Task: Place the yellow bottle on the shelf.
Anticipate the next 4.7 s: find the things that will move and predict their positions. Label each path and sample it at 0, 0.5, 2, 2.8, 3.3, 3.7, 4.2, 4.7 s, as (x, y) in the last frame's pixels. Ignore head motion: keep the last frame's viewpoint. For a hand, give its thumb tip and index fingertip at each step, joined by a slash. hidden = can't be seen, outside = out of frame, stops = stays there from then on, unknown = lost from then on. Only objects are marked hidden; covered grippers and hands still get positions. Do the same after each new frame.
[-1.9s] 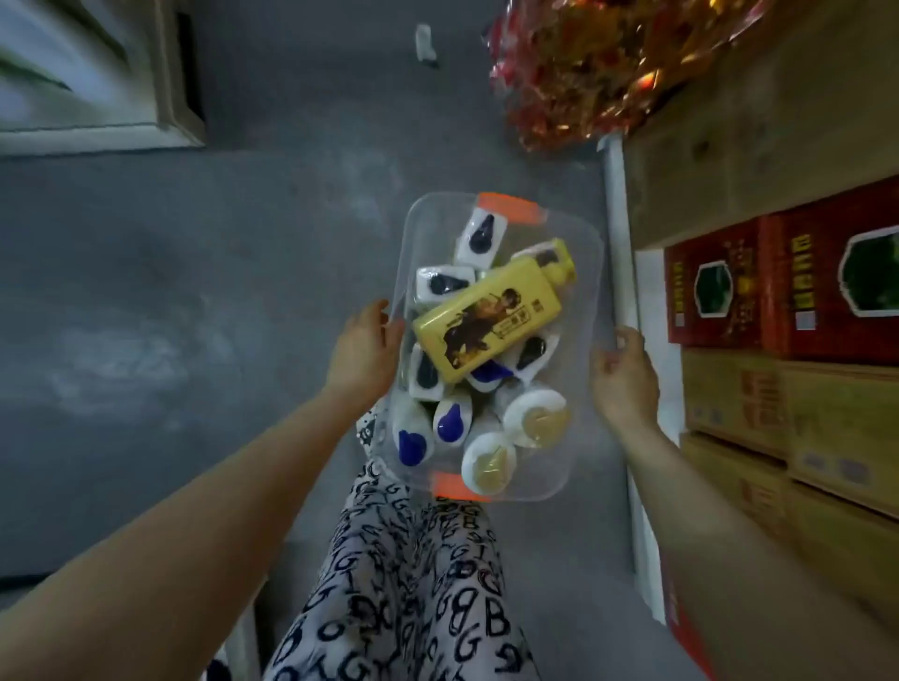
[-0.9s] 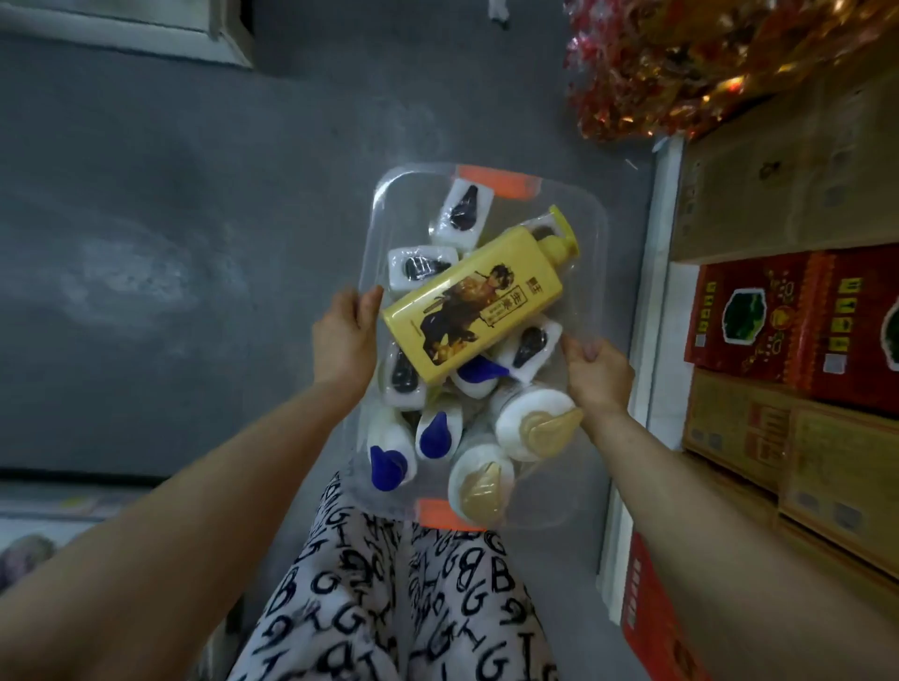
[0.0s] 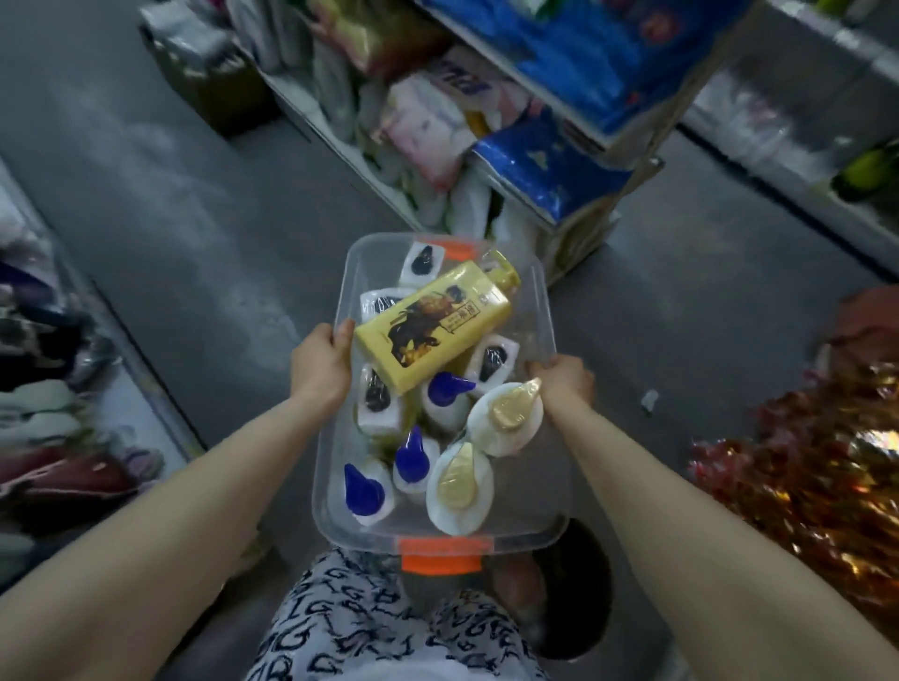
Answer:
clear plastic box with orange latches: (444, 400) (297, 226) outside outside outside outside outside outside
yellow pump bottle: (434, 324) (271, 156) outside outside outside outside outside outside
transparent bottle with white cap: (421, 267) (219, 74) outside outside outside outside outside outside
transparent bottle with white cap: (385, 303) (215, 146) outside outside outside outside outside outside
left hand: (344, 316)/(342, 349) (172, 159)/(179, 198) outside outside outside outside outside outside
right hand: (531, 361)/(534, 367) (387, 185)/(391, 202) outside outside outside outside outside outside

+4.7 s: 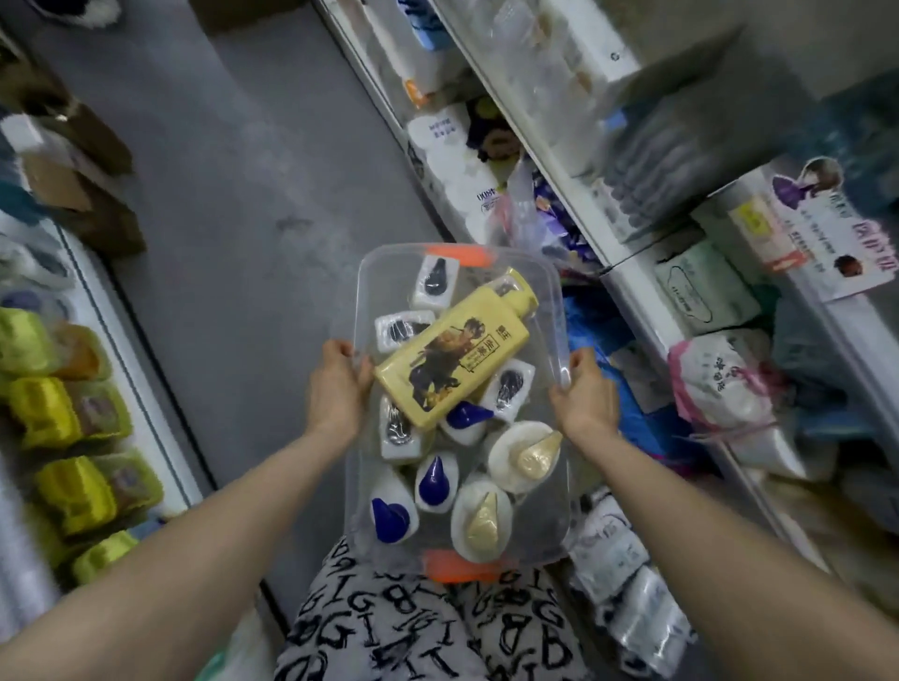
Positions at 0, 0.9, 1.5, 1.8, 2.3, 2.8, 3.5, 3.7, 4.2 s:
clear plastic box with orange latches: (461, 413) (472, 438) (466, 417) (476, 406) (482, 404) stops
yellow pump bottle: (452, 355) (500, 385) (469, 387) (476, 387) (486, 386) (489, 382) (512, 375) (538, 367) (662, 357)
transparent bottle with white cap: (435, 285) (543, 317) (486, 338) (480, 343) (487, 342) (488, 338) (488, 338) (488, 338) hidden
transparent bottle with white cap: (403, 331) (485, 348) (449, 366) (453, 372) (461, 372) (468, 363) hidden hidden hidden
left hand: (363, 354)/(351, 356) (459, 343)/(449, 343) (432, 376)/(423, 377) (442, 384)/(433, 388) (450, 381)/(444, 388) (479, 373)/(477, 377) (498, 368)/(507, 362) (520, 361)/(530, 352) (643, 339)/(665, 329)
right hand: (554, 386)/(567, 371) (560, 441)/(576, 441) (530, 409)/(536, 399) (528, 394)/(532, 383) (529, 398)/(539, 380) (498, 381)/(503, 387) (519, 376)/(522, 377) (545, 373)/(551, 370) (664, 380)/(689, 372)

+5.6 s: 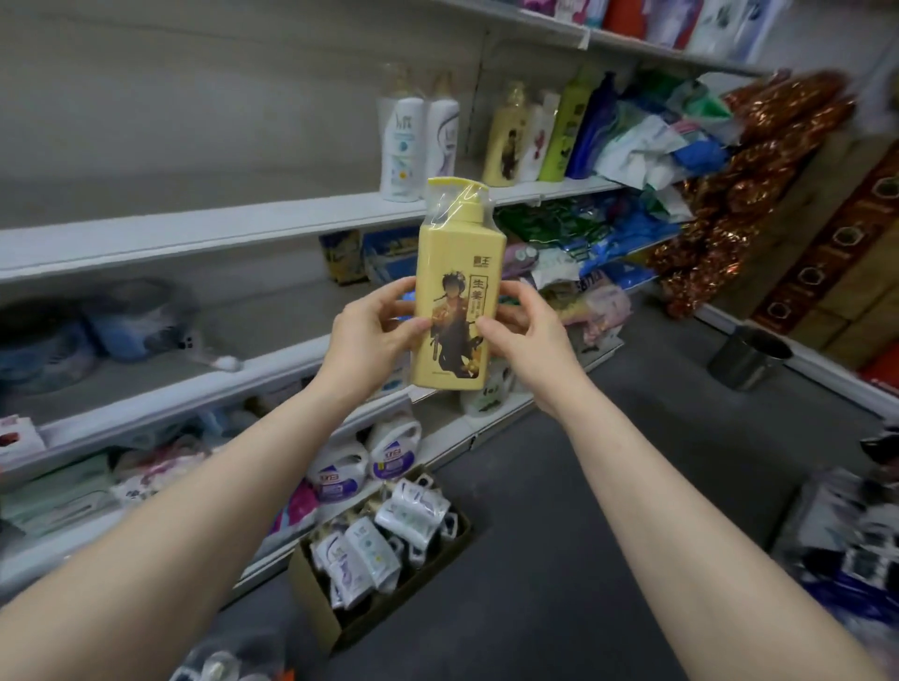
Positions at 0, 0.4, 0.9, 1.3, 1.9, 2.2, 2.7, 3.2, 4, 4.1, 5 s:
yellow pump bottle: (457, 302) (525, 251) (576, 217) (606, 196) (564, 162) (545, 151) (544, 144) (528, 151) (513, 149) (510, 148) (507, 139)
left hand: (427, 321)/(420, 276) (503, 262)/(500, 227) (557, 225)/(558, 195) (592, 205)/(585, 180) (552, 174)/(548, 146) (538, 163)/(528, 138) (540, 157)/(528, 134) (526, 165)/(517, 139) (511, 175)/(505, 141) (507, 173)/(499, 141) (500, 167)/(487, 139)
right hand: (479, 321)/(487, 287) (542, 268)/(552, 243) (590, 233)/(599, 213) (619, 207)/(624, 188) (575, 176)/(580, 154) (557, 164)/(560, 143) (551, 155)/(558, 132) (536, 167)/(533, 143) (518, 179)/(524, 155) (515, 177)/(520, 154) (515, 168)/(519, 141)

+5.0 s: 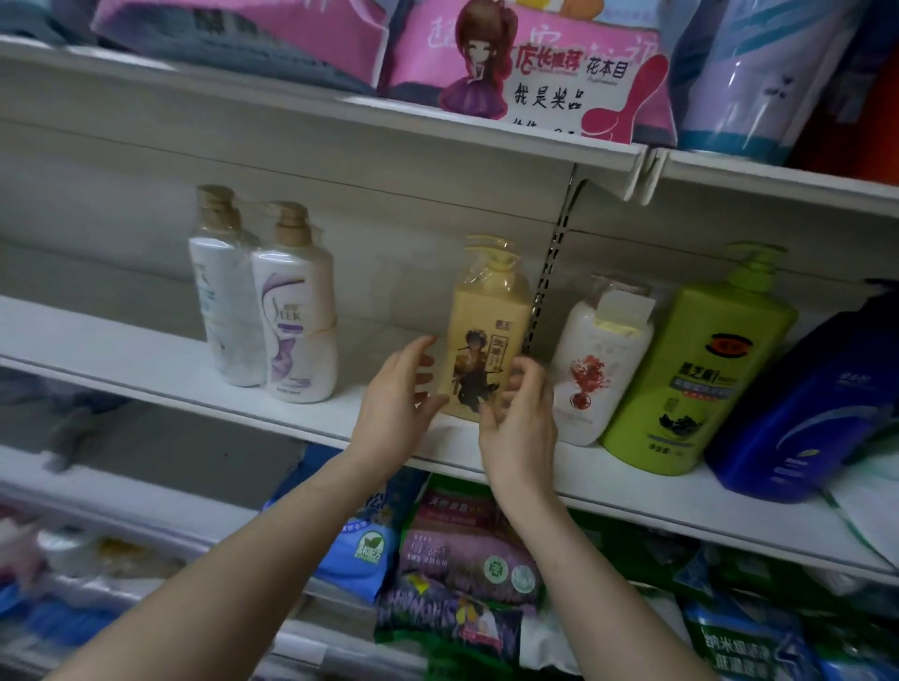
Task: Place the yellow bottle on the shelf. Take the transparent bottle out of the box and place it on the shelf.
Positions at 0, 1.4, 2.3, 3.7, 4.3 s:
left hand: (442, 392)/(430, 335) outside outside outside outside
right hand: (483, 406)/(511, 360) outside outside outside outside

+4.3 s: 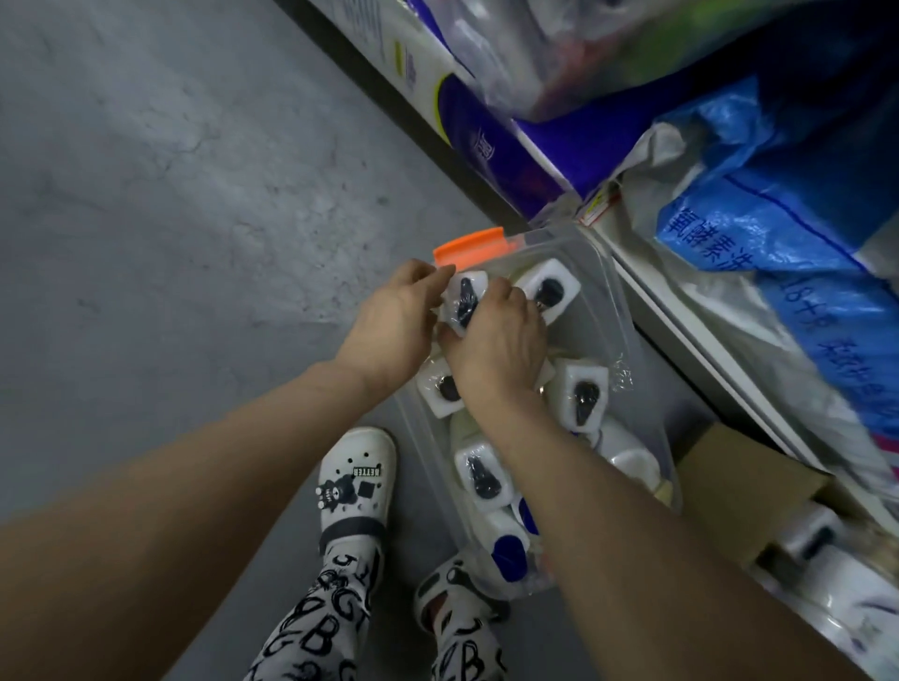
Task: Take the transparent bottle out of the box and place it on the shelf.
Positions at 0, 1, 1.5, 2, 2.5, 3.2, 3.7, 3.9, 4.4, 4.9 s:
transparent bottle with white cap: (466, 306) (804, 375) hidden hidden hidden hidden hidden hidden hidden hidden

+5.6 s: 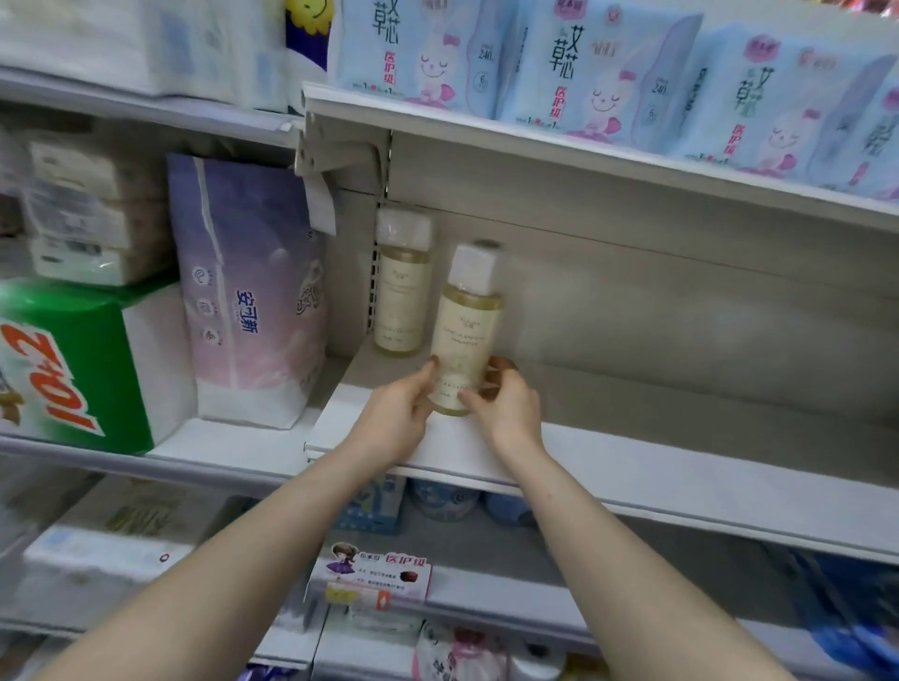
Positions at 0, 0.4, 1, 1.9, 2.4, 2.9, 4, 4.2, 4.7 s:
transparent bottle with white cap: (465, 331) (462, 310) (461, 301) (465, 302) (465, 302) hidden hidden hidden hidden
left hand: (428, 397)/(432, 355) (426, 382)/(438, 334) (429, 375)/(437, 327) (374, 441)/(386, 395) (242, 637)/(261, 597) outside outside outside outside
right hand: (461, 393)/(481, 367) (458, 368)/(477, 345) (461, 358)/(476, 332) (417, 432)/(429, 392) (300, 637)/(303, 592) outside outside outside outside

